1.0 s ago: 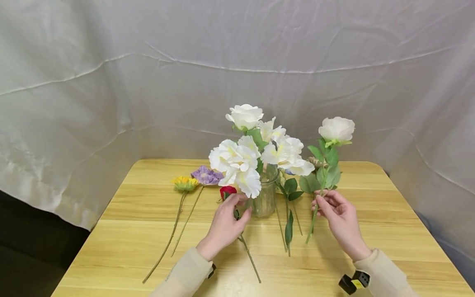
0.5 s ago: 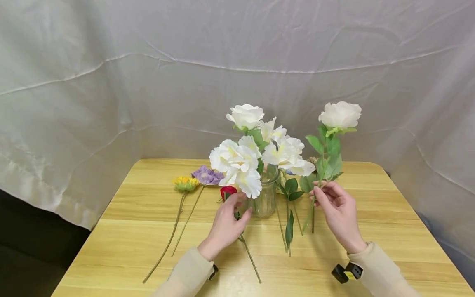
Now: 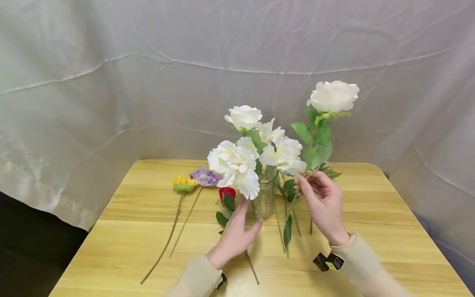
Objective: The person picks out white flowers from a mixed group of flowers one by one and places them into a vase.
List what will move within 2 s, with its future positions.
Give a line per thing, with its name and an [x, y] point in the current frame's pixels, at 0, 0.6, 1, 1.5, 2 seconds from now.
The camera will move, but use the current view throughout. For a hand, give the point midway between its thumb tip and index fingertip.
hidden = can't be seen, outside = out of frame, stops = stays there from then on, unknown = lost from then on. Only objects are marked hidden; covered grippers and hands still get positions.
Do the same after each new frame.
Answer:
white rose with leafy stem: [323, 130] [312, 119] [310, 111] [312, 103] [317, 100]
left hand: [256, 207] [261, 206] [269, 210] [279, 214] [273, 211]
right hand: [301, 180] [290, 169] [286, 160] [285, 151] [286, 148]

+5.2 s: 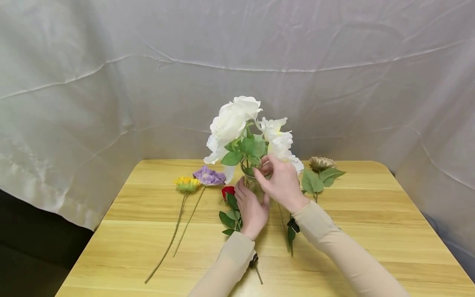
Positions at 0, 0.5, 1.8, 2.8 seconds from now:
white rose with leafy stem: [240, 139] [242, 143] [256, 139] [255, 159]

